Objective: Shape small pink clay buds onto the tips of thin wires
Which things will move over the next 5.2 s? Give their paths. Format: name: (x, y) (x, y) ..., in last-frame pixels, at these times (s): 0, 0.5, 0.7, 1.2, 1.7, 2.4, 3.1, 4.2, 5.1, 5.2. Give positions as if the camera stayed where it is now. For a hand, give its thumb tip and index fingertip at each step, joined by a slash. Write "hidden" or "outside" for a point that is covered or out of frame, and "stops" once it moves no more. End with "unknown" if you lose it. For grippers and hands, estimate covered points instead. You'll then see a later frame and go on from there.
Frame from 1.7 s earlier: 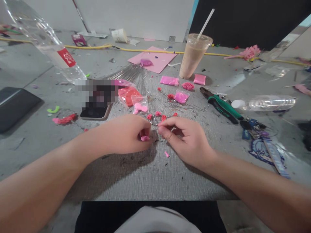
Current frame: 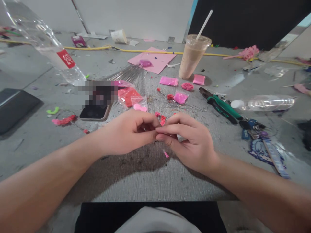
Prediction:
small pink clay bud: (166, 155) (166, 155) (166, 155) (166, 155) (166, 155) (173, 154) (171, 131) (172, 134) stops
left hand: (160, 134)/(156, 139) (161, 132)/(158, 138) (159, 134)/(158, 138) (156, 134)/(156, 138) (158, 145)/(162, 145) (169, 153)/(173, 156) (170, 135)/(174, 135) (171, 140)/(177, 137) (169, 134)/(175, 150) (170, 134)/(175, 147)
right hand: (159, 136)/(156, 134) (163, 134)/(156, 134) (162, 135)/(156, 134) (157, 140)/(164, 129) (174, 119)/(175, 124) (192, 104)/(182, 120) (176, 141)/(174, 160) (170, 142)/(175, 163) (172, 146)/(175, 165) (172, 146)/(175, 165)

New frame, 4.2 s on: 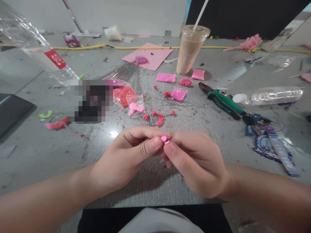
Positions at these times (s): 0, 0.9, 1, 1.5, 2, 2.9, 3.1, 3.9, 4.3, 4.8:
small pink clay bud: (164, 138) (163, 138) (163, 139) (165, 140) (166, 141) (167, 147) (165, 152) (163, 156) (161, 152) (159, 148)
left hand: (166, 143)/(171, 140) (163, 136)/(169, 155) (164, 136)/(170, 152) (168, 142)/(172, 152) (164, 144)/(177, 140) (166, 148)/(187, 144) (165, 154)/(188, 152) (162, 153)/(163, 153) (156, 143)/(161, 146) (153, 132)/(149, 134)
right hand: (164, 145)/(170, 168) (167, 150)/(171, 171) (167, 150)/(171, 171) (165, 146)/(174, 172) (165, 146)/(175, 171) (164, 156)/(180, 172) (160, 160)/(180, 171) (171, 118)/(175, 129) (170, 120)/(173, 130) (169, 121)/(174, 132)

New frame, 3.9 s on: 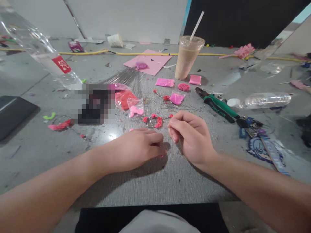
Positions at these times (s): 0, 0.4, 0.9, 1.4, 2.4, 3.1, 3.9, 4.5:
small pink clay bud: (161, 156) (160, 153) (157, 148) stops
pink clay lump: (132, 130) (132, 131) (132, 132) (132, 133) (148, 134) (146, 135) hidden hidden
left hand: (160, 153)/(162, 154) (155, 144)/(159, 147) (152, 133)/(149, 136) (135, 137)/(134, 136) (156, 142)/(157, 137) (151, 140)/(152, 138) (148, 134)/(143, 129) (158, 131)/(153, 137)
right hand: (169, 120)/(173, 130) (168, 123)/(171, 132) (168, 123)/(172, 133) (167, 126)/(171, 137) (154, 140)/(154, 139) (156, 127)/(159, 128) (150, 137)/(155, 141) (158, 135)/(154, 137)

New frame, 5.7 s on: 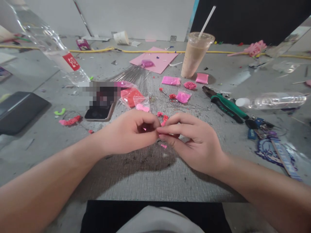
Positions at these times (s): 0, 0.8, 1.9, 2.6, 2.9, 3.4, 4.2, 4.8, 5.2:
small pink clay bud: (164, 146) (164, 146) (168, 132) (172, 134) (174, 135) (175, 138) (174, 145) (169, 151) (169, 151)
left hand: (156, 136)/(157, 141) (160, 146)/(161, 143) (168, 133)/(170, 137) (173, 137)/(176, 136) (172, 139)/(178, 137) (174, 144)/(184, 143) (172, 147)/(180, 150) (161, 142)/(163, 142) (151, 136)/(147, 136)
right hand: (162, 135)/(156, 133) (168, 134)/(179, 125) (179, 146)/(172, 154) (175, 141)/(175, 160) (175, 142)/(180, 162) (175, 143)/(176, 161) (203, 119)/(190, 140) (183, 123)/(182, 140) (179, 124)/(180, 139)

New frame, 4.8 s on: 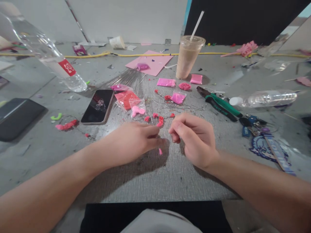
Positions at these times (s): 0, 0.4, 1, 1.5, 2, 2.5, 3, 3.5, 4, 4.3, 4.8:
pink clay lump: (142, 137) (143, 136) (156, 131) (156, 133) (148, 142) (144, 141) stops
left hand: (156, 143)/(158, 143) (146, 137)/(143, 137) (161, 133)/(160, 124) (162, 136)/(162, 135) (153, 146)/(155, 146) (153, 136)/(147, 137) (156, 129)/(152, 134) (157, 133)/(154, 138) (155, 133)/(150, 139) (155, 133)/(151, 139) (156, 141)/(152, 144)
right hand: (174, 124)/(174, 140) (171, 125)/(173, 139) (166, 138)/(163, 139) (164, 135)/(165, 139) (162, 124)/(162, 129) (158, 126)/(164, 131) (159, 134)/(159, 136) (164, 133)/(153, 135) (158, 135)/(154, 137) (160, 135)/(154, 137) (157, 143)/(154, 145)

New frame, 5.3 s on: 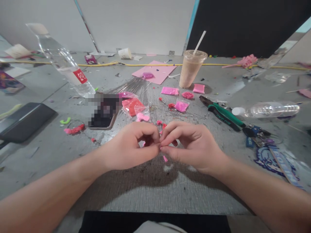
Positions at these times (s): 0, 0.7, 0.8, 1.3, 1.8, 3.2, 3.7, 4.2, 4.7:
left hand: (157, 148)/(150, 151) (158, 136)/(154, 143) (159, 136)/(154, 143) (160, 139)/(153, 146) (161, 135)/(153, 143) (160, 141)/(158, 146) (158, 144)/(152, 147) (156, 145)/(150, 151) (159, 147)/(157, 150)
right hand: (161, 151)/(164, 150) (169, 138)/(177, 146) (167, 143)/(171, 143) (164, 141)/(163, 143) (165, 139)/(163, 143) (166, 147)/(153, 140) (158, 147)/(157, 145) (156, 155)/(163, 144) (165, 137)/(175, 140)

